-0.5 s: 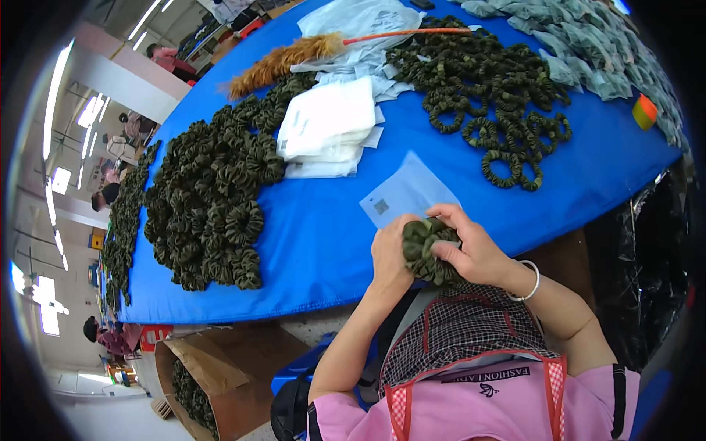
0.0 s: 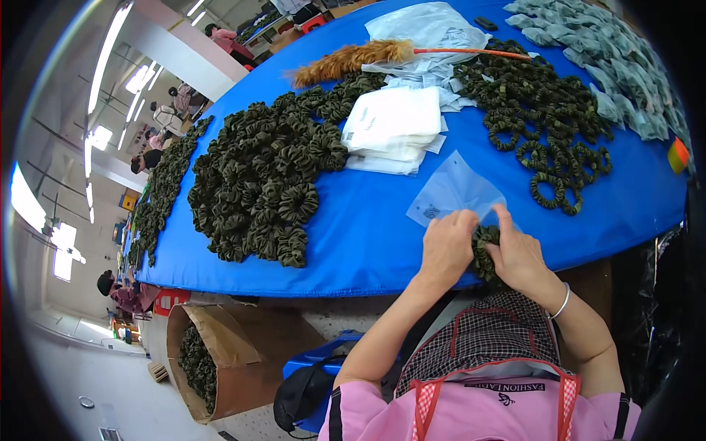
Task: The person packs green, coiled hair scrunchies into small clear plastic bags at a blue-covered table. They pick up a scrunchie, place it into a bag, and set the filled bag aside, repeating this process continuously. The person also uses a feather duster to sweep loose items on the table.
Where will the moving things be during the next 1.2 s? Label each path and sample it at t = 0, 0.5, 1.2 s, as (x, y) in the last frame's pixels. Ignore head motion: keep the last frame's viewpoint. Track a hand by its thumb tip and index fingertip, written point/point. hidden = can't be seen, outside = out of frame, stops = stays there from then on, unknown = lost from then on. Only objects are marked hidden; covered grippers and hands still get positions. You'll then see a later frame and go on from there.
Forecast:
green fabric scrunchie bundle: (483, 252) (481, 251) (497, 239)
small clear plastic bag with QR code: (456, 193) (455, 192) (494, 190)
right hand: (490, 251)/(494, 213) (488, 237)/(492, 199) (503, 203)/(496, 199)

